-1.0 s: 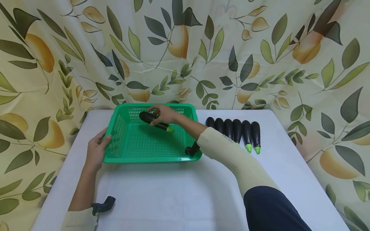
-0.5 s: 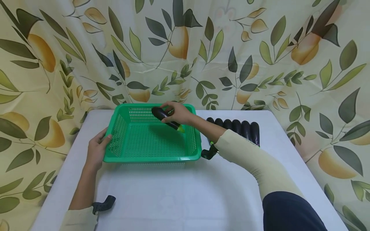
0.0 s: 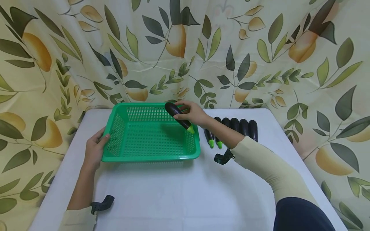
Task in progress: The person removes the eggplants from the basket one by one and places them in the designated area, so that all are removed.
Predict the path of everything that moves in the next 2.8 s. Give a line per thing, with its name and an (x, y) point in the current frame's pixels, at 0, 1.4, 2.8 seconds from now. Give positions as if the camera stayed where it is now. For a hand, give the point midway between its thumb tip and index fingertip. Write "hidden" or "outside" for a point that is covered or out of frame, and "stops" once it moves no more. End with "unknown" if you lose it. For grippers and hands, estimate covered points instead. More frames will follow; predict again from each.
dark purple eggplant: (179, 117) (223, 123) (261, 128)
right hand: (181, 110) (227, 114) (268, 121)

